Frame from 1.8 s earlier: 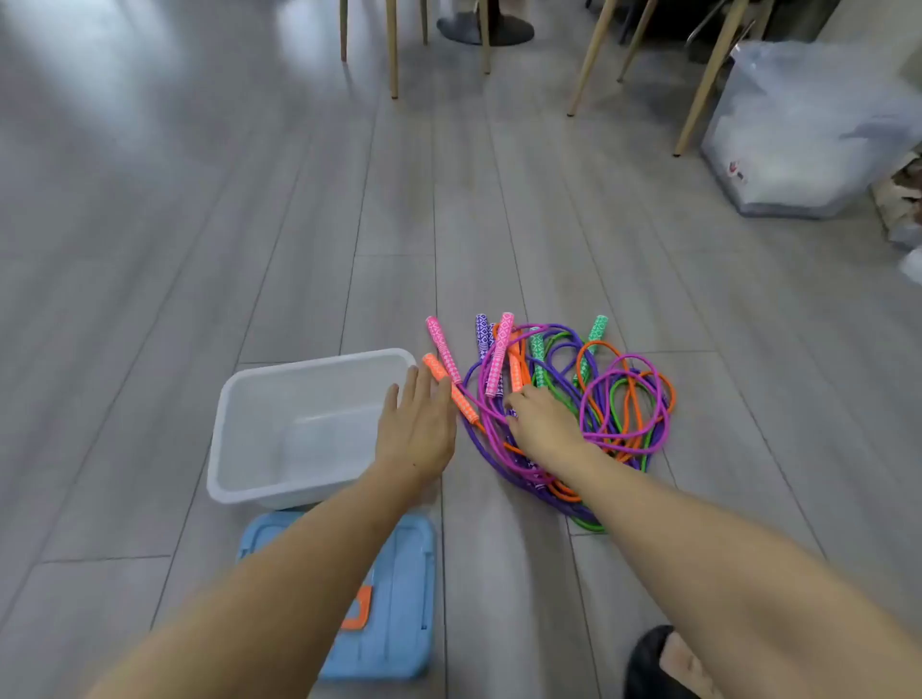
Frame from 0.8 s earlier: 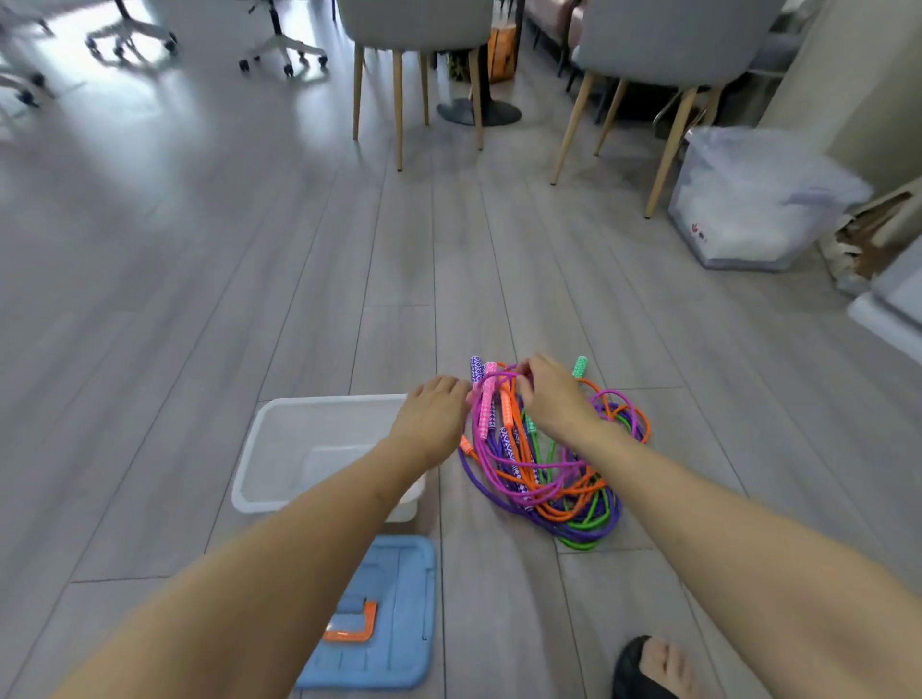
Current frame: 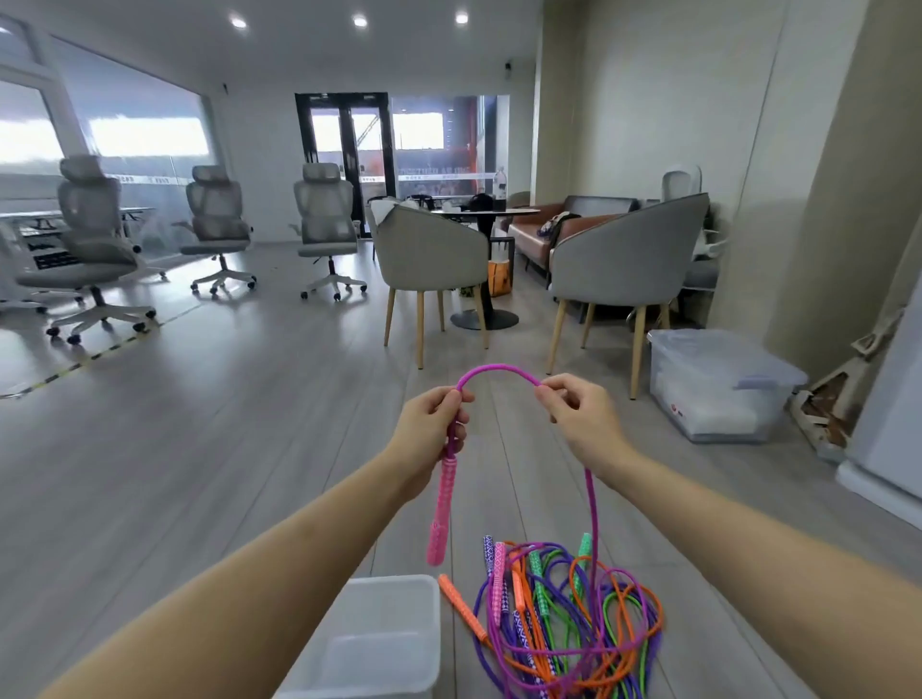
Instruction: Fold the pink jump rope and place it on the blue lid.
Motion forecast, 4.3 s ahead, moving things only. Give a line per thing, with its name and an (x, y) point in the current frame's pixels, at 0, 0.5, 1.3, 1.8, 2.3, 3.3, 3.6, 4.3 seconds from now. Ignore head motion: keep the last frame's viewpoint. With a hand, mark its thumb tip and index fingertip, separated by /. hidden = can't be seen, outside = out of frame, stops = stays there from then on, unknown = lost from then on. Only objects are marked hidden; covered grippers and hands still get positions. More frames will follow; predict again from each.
pink jump rope: (526, 504) (468, 475) (464, 483) (469, 484) (428, 461) (451, 484) (453, 483) (445, 461)
left hand: (455, 397)/(473, 406) (449, 408)/(464, 407) (443, 417)/(461, 416) (464, 425)/(481, 432) (388, 386)/(403, 395) (460, 442)/(469, 461) (458, 447)/(470, 460) (446, 429)/(459, 441)
right hand: (540, 386)/(533, 395) (494, 420)/(494, 411) (483, 440)/(474, 430) (479, 438)/(468, 431) (478, 488)/(469, 491) (463, 455)/(480, 447) (477, 455)/(478, 450) (521, 420)/(517, 434)

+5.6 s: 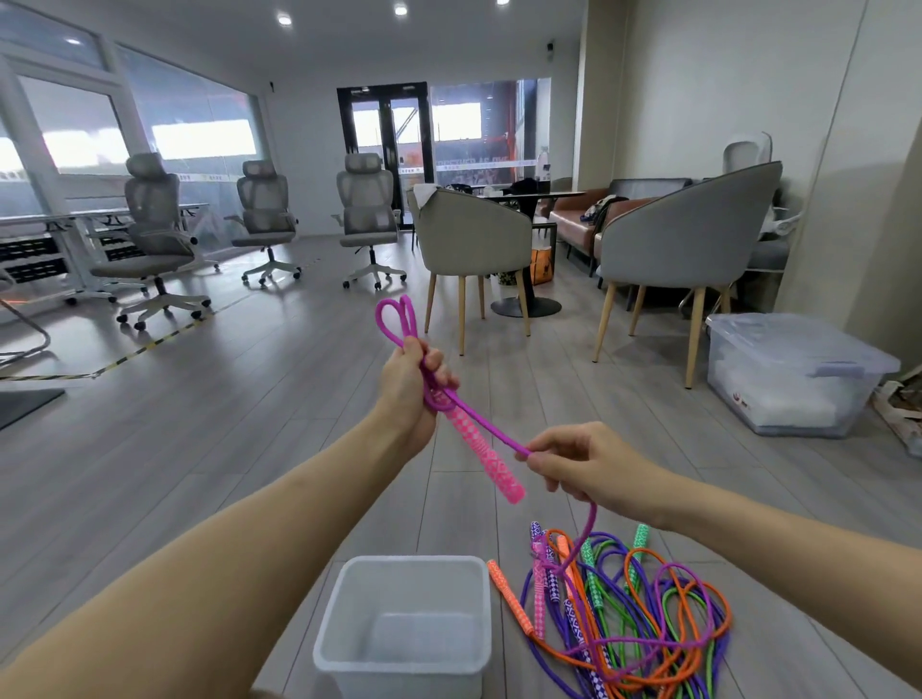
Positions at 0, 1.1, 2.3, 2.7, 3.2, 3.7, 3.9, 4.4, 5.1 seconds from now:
pink jump rope: (444, 399) (496, 471) (511, 433) (456, 401) (435, 425) (487, 455) (501, 455) (489, 462) (452, 411)
left hand: (416, 340)/(430, 349) (531, 453)/(536, 470) (522, 395)/(539, 412) (433, 340)/(447, 355) (433, 352)/(442, 374) (505, 404)/(514, 431) (514, 406)/(534, 425) (532, 423)/(523, 447) (441, 347)/(450, 370)
right hand: (529, 458)/(519, 462) (555, 435)/(551, 425) (528, 408)/(530, 399) (519, 446)/(515, 454) (554, 443)/(544, 454) (532, 413)/(526, 426) (533, 407)/(528, 421) (550, 452)/(544, 430) (596, 413)/(606, 411)

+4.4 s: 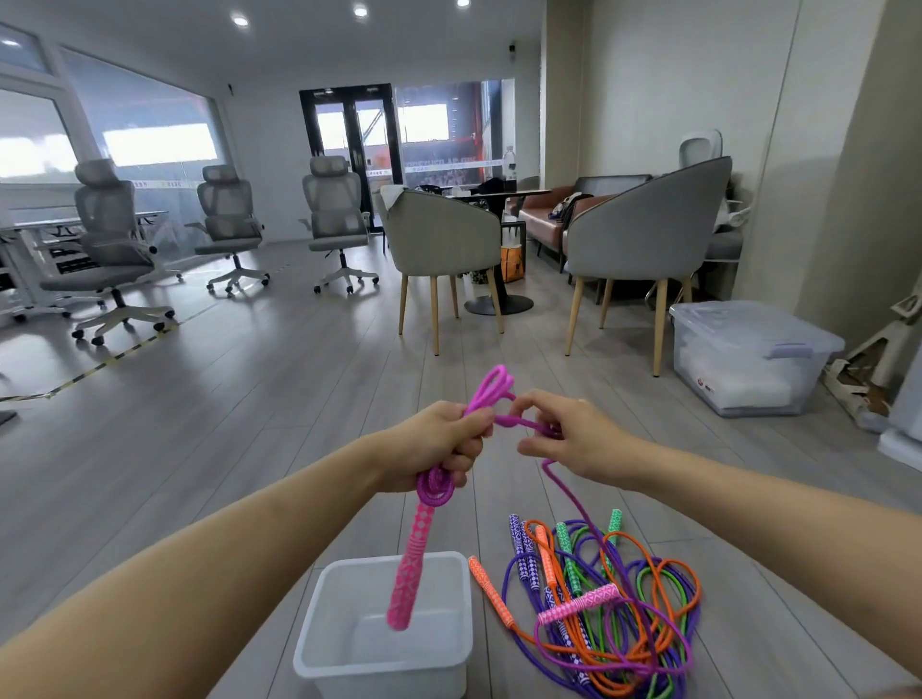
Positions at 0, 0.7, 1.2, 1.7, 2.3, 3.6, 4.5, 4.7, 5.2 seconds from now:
pink jump rope: (458, 454) (420, 407) (429, 413) (443, 422) (445, 412) (443, 402) (416, 402) (439, 420) (474, 432)
left hand: (497, 413)/(490, 437) (406, 344)/(416, 365) (436, 354)/(439, 376) (457, 358)/(458, 383) (453, 346)/(457, 372) (436, 351)/(448, 367) (424, 335)/(433, 361) (462, 365)/(469, 390) (512, 418)/(507, 431)
right hand: (517, 441)/(510, 420) (560, 401)/(570, 399) (542, 413)/(547, 395) (520, 399)/(514, 411) (518, 406)/(510, 411) (483, 412)/(485, 411) (514, 434)/(507, 446) (499, 426)/(494, 433) (505, 409)/(513, 415)

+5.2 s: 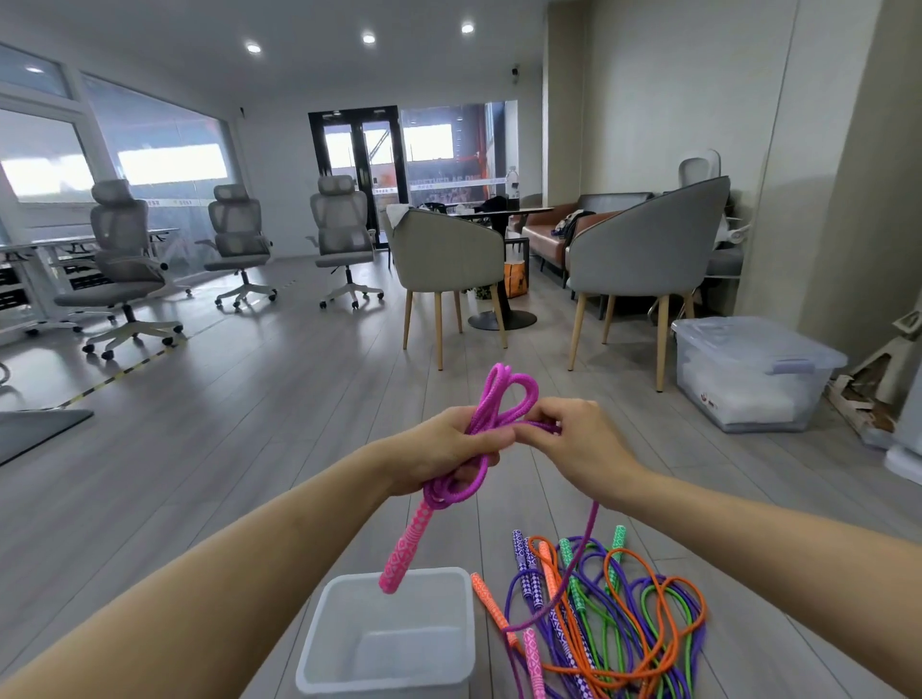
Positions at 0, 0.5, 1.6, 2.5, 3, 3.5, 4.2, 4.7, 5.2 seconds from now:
pink jump rope: (475, 447) (463, 456) (473, 428) (421, 385) (402, 421) (465, 447) (474, 454) (480, 451) (496, 455)
left hand: (513, 433)/(508, 446) (494, 460)/(500, 447) (485, 377)/(492, 397) (393, 333)/(407, 343) (421, 352)/(420, 371) (494, 404)/(504, 422) (513, 449)/(497, 460) (523, 434)/(502, 455) (540, 473)/(539, 472)
right hand: (505, 425)/(514, 430) (525, 427)/(526, 441) (502, 393)/(504, 388) (478, 458)/(473, 457) (522, 439)/(513, 451) (507, 411)/(497, 419) (533, 398)/(541, 403) (504, 400)/(505, 371) (528, 391)/(517, 394)

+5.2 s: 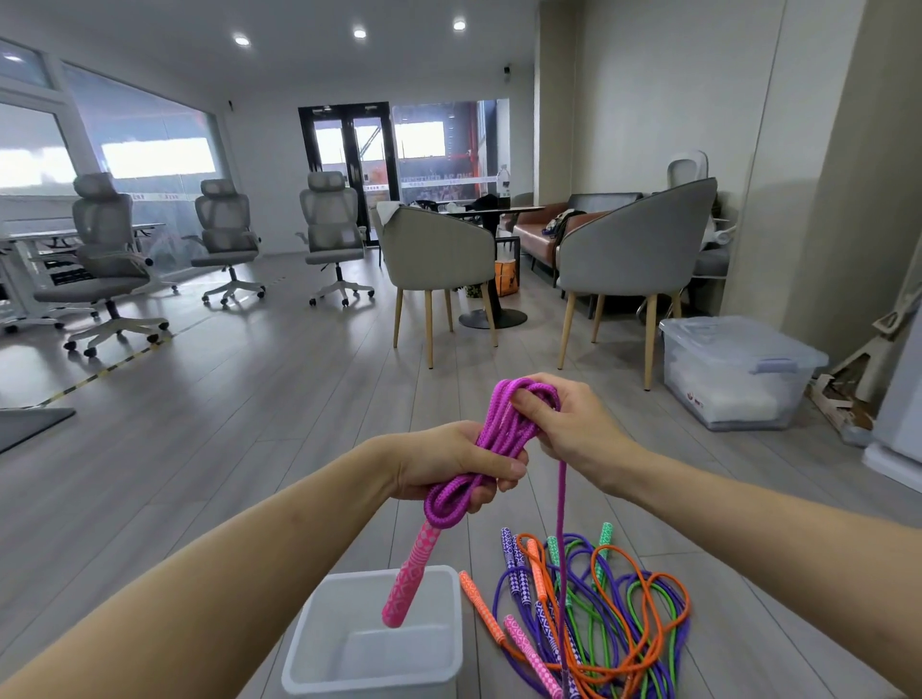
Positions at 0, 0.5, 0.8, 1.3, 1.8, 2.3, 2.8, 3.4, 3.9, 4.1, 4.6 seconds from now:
pink jump rope: (483, 454) (483, 441) (456, 424) (449, 406) (502, 461) (464, 402) (521, 471) (482, 423) (508, 431) (467, 399) (493, 499)
left hand: (526, 472)/(525, 470) (492, 475)/(494, 470) (460, 449)/(455, 448) (454, 419)/(442, 421) (489, 471)/(484, 458) (460, 422)/(451, 410) (499, 482)/(496, 469) (458, 433)/(460, 417) (510, 453)/(501, 445) (471, 416)/(461, 405) (472, 501)/(462, 478)
right hand: (515, 390)/(504, 392) (522, 387)/(512, 391) (521, 415)/(515, 401) (519, 429)/(516, 426) (519, 399)/(508, 400) (492, 427)/(488, 435) (520, 431)/(520, 435) (499, 438)/(507, 450) (520, 436)/(529, 458) (503, 442)/(494, 467) (486, 440)/(486, 446)

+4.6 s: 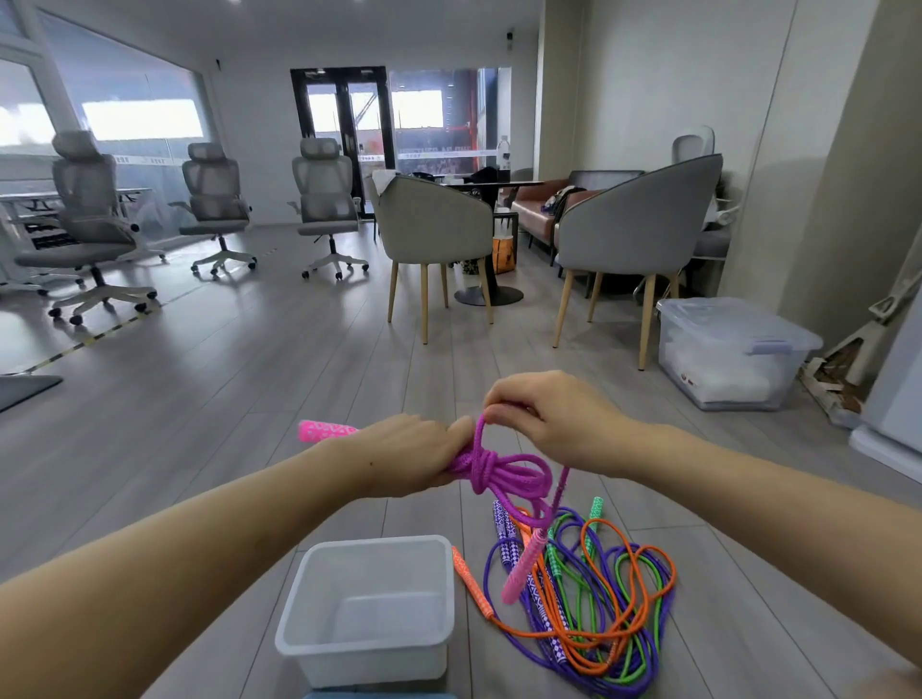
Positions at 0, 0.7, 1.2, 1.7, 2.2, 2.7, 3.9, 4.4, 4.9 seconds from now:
pink jump rope: (490, 468) (469, 432) (482, 381) (487, 371) (506, 371) (509, 375) (511, 384) (515, 388) (519, 383)
left hand: (468, 470)/(458, 448) (444, 434)/(438, 419) (496, 406)/(489, 392) (507, 379)/(490, 376) (504, 380)/(499, 385) (521, 385)/(526, 375) (508, 408)/(514, 409) (524, 417)/(528, 410) (516, 415)/(524, 388)
right hand: (485, 408)/(485, 414) (485, 439)/(489, 458) (512, 398)/(510, 425) (493, 354)/(507, 381) (524, 353)/(522, 373) (510, 410)/(512, 375) (519, 413)/(517, 392) (517, 425)/(512, 391) (519, 414)/(520, 423)

